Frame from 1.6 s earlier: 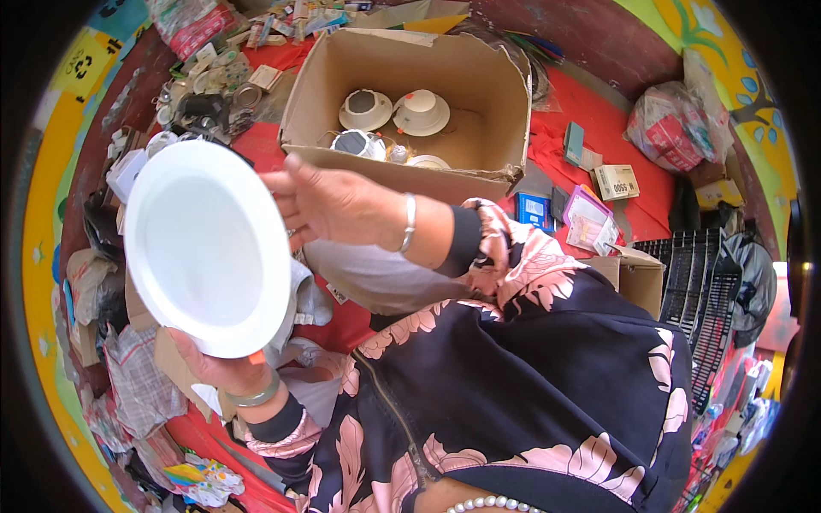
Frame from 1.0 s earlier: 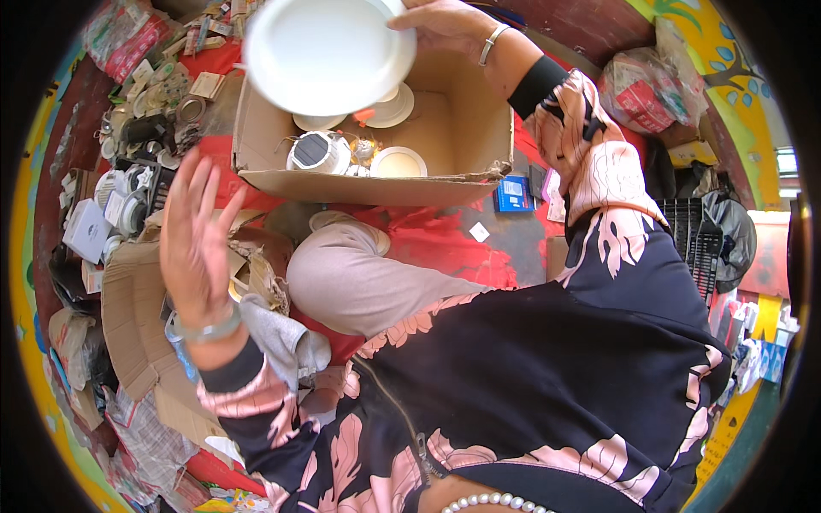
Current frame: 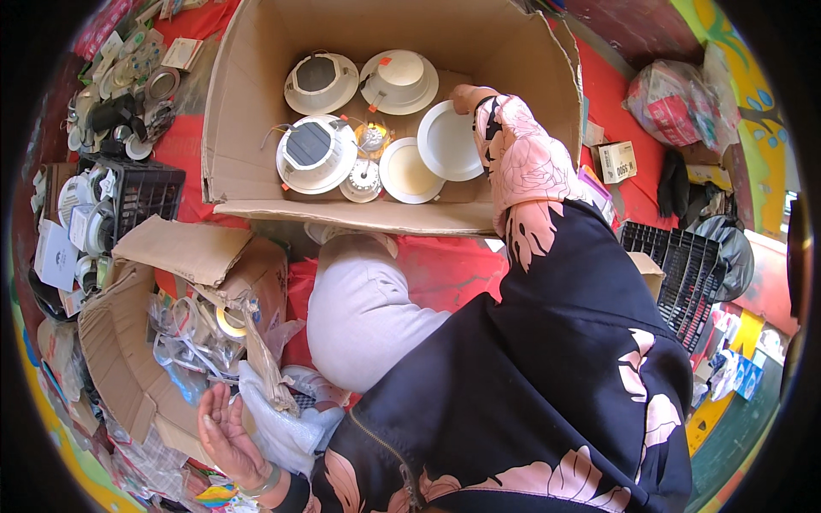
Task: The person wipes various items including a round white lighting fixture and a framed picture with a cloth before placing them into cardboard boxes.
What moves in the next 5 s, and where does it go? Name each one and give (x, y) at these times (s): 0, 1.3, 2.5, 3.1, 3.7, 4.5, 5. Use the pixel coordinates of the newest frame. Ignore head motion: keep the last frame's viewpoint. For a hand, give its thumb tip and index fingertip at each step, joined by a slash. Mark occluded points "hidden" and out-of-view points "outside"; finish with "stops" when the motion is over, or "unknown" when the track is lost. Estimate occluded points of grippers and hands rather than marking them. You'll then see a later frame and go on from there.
large round white light fixture: (452, 140) (447, 118) (447, 118) (450, 136) (413, 169) stops
small round white light fixture: (410, 171) (411, 174) (432, 133) (446, 132) (411, 165) stops
left hand: (202, 420)/(207, 391) (216, 404)/(223, 380) unknown
right hand: (462, 110)/(459, 108) (410, 150)/(397, 152) (448, 155)/(448, 145) (467, 109)/(474, 99) (426, 139)/(428, 138) (439, 106)/(440, 102) (275, 236)/(245, 214)

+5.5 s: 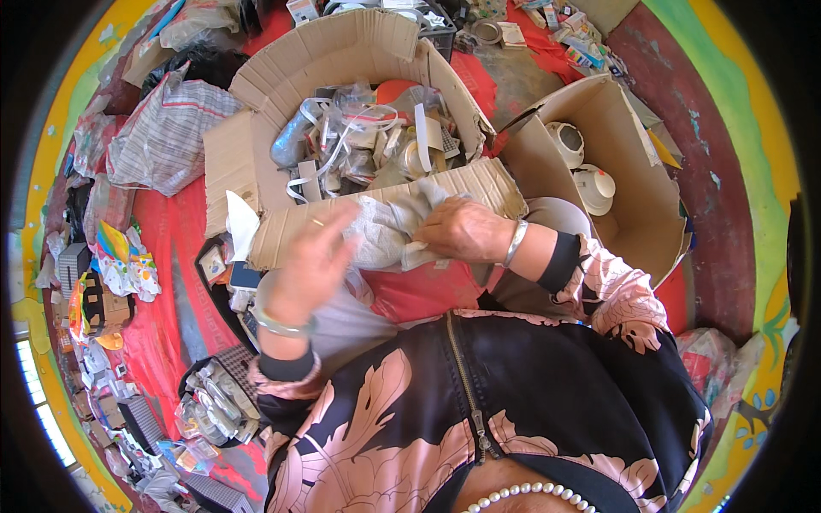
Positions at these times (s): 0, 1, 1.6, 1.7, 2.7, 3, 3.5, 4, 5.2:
grey cleaning cloth: (398, 226) (431, 248) (428, 250) (427, 247) (401, 269) (407, 272) (404, 196) (415, 186) (402, 185)
clear bag of colored chalk: hidden (394, 182) (393, 165) (390, 152) (330, 106) (324, 109) (339, 115) (369, 86) (365, 96)
left hand: (356, 239)/(353, 212) (388, 204)/(374, 177) (387, 172)/(395, 149) (380, 157)/(390, 132) (283, 95)/(341, 71) (275, 97)/(331, 73) (313, 89)/(325, 91) (352, 104)/(354, 92) (369, 121)/(352, 96)
right hand: (437, 252)/(423, 239) (421, 287)/(427, 285) (423, 289)/(426, 287) (423, 288)/(426, 285) (406, 285)/(413, 281) (395, 257)/(409, 256) (391, 159)/(406, 113) (411, 121)/(388, 117) (402, 136)/(388, 121)

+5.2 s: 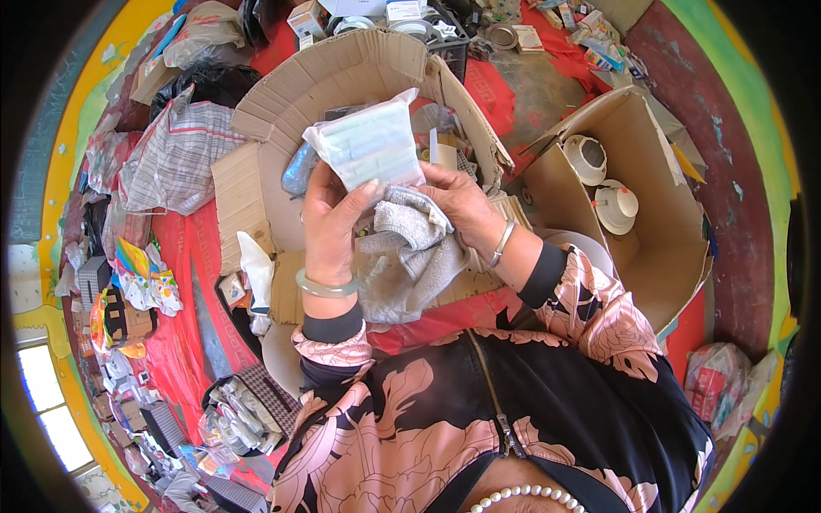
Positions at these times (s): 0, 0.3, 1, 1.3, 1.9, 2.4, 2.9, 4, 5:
grey cleaning cloth: (413, 237) (416, 246) (414, 251) (413, 257) (426, 255) (429, 245) (435, 240) (468, 154) (431, 230)
clear bag of colored chalk: (368, 146) (384, 163) (397, 185) (390, 188) (392, 185) (401, 178) (396, 181) (392, 182) (366, 171)
left hand: (371, 183)/(353, 148) (384, 207)/(350, 156) (376, 214)/(367, 196) (363, 205)/(351, 193) (360, 198)/(356, 182) (372, 196)/(364, 178) (359, 199)/(348, 189) (332, 181)/(361, 165) (341, 217)/(326, 161)
right hand: (411, 188)/(397, 167) (408, 204)/(397, 158) (405, 214)/(400, 161) (399, 222)/(393, 176) (404, 215)/(410, 174) (417, 204)/(423, 158) (419, 203)/(426, 159) (435, 191)/(410, 168) (428, 169)/(423, 159)

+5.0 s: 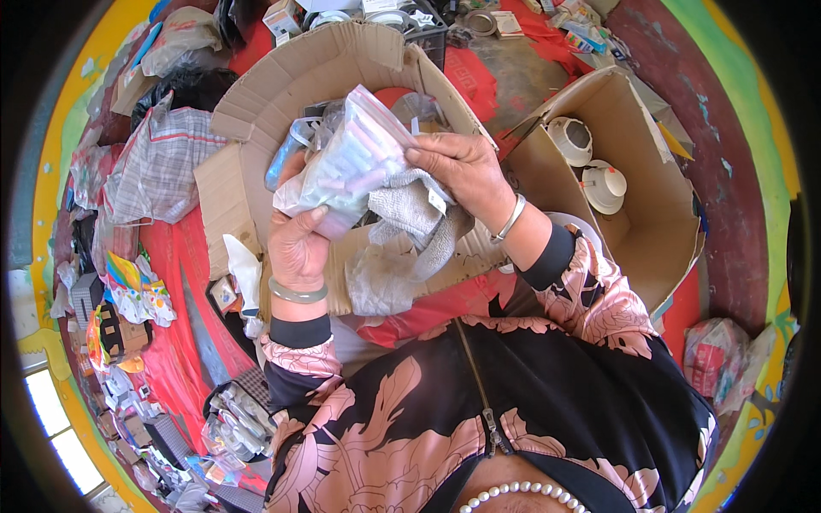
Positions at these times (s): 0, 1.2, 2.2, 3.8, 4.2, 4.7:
grey cleaning cloth: (417, 218) (427, 250) (440, 257) (298, 407) (331, 283) (353, 378)
clear bag of colored chalk: (346, 163) (352, 191) (201, 385) (298, 298) (314, 381) (340, 412)
left hand: (324, 211)/(306, 156) (346, 246)/(319, 166) (203, 418)/(199, 403) (283, 387)/(279, 345) (290, 434)/(271, 370) (297, 443)/(292, 360)
right hand: (410, 157)/(404, 147) (401, 201)/(383, 173) (410, 172)/(385, 173) (334, 412)/(288, 415) (350, 293)/(337, 263) (359, 378)/(326, 319)

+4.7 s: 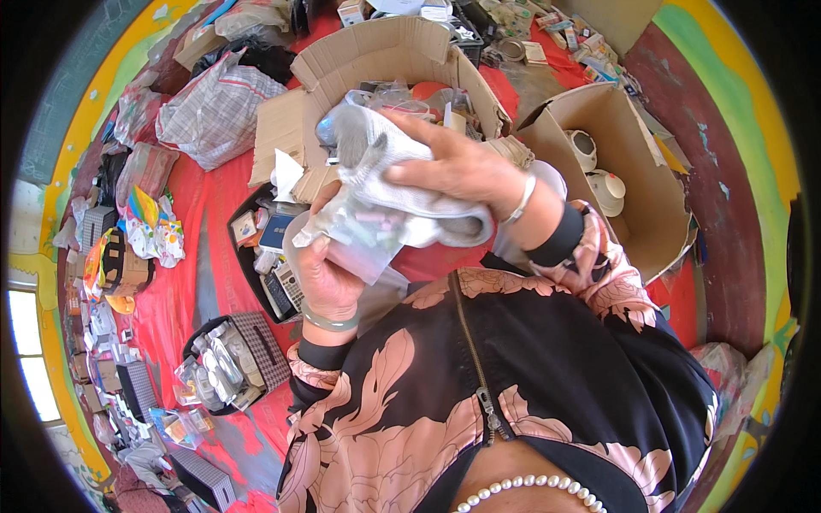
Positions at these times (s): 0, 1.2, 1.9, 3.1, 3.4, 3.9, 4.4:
grey cleaning cloth: (391, 173) (431, 180) (362, 205) (450, 181) (475, 200) (462, 224) (485, 131)
clear bag of colored chalk: (362, 231) (376, 207) hidden (384, 204) (398, 212) (378, 209) (392, 202)
right hand: (404, 146)/(385, 127) (420, 140)/(405, 152) (368, 222)/(350, 170) (430, 137)/(405, 144) (432, 157)/(411, 161) (429, 186)/(413, 185) (513, 101)/(493, 93)

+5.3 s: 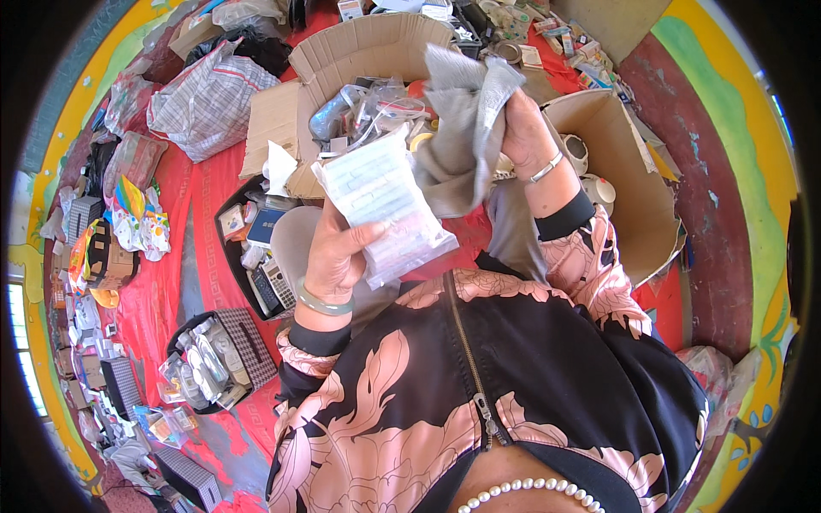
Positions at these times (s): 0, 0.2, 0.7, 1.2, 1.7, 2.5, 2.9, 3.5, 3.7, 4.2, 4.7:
grey cleaning cloth: (464, 128) (381, 204) (449, 176) (364, 175) (432, 154) (413, 175) (440, 147) (447, 172) (419, 208) (422, 181) (457, 146)
clear bag of colored chalk: (385, 208) (410, 243) (356, 195) (350, 209) (325, 176) (356, 155) (335, 166) (341, 175) (350, 158) (397, 129) (335, 170)
left hand: (386, 227)/(371, 172) (403, 219)/(389, 178) (326, 195)/(339, 167) (298, 174)/(323, 164) (264, 172)/(295, 146) (301, 164)/(328, 130) (270, 177)/(302, 138) (269, 172)/(296, 136) (281, 165)/(311, 134) (352, 162)/(377, 137) (318, 175)/(326, 151)
right hand: (490, 75)/(458, 76) (381, 178)/(369, 150) (459, 120)/(439, 138) (395, 210)/(365, 172) (471, 102)/(412, 123) (427, 132)/(389, 135) (435, 137)/(408, 124) (445, 130)/(407, 138) (434, 144)/(373, 148) (415, 163)/(415, 119) (502, 113)/(464, 110)

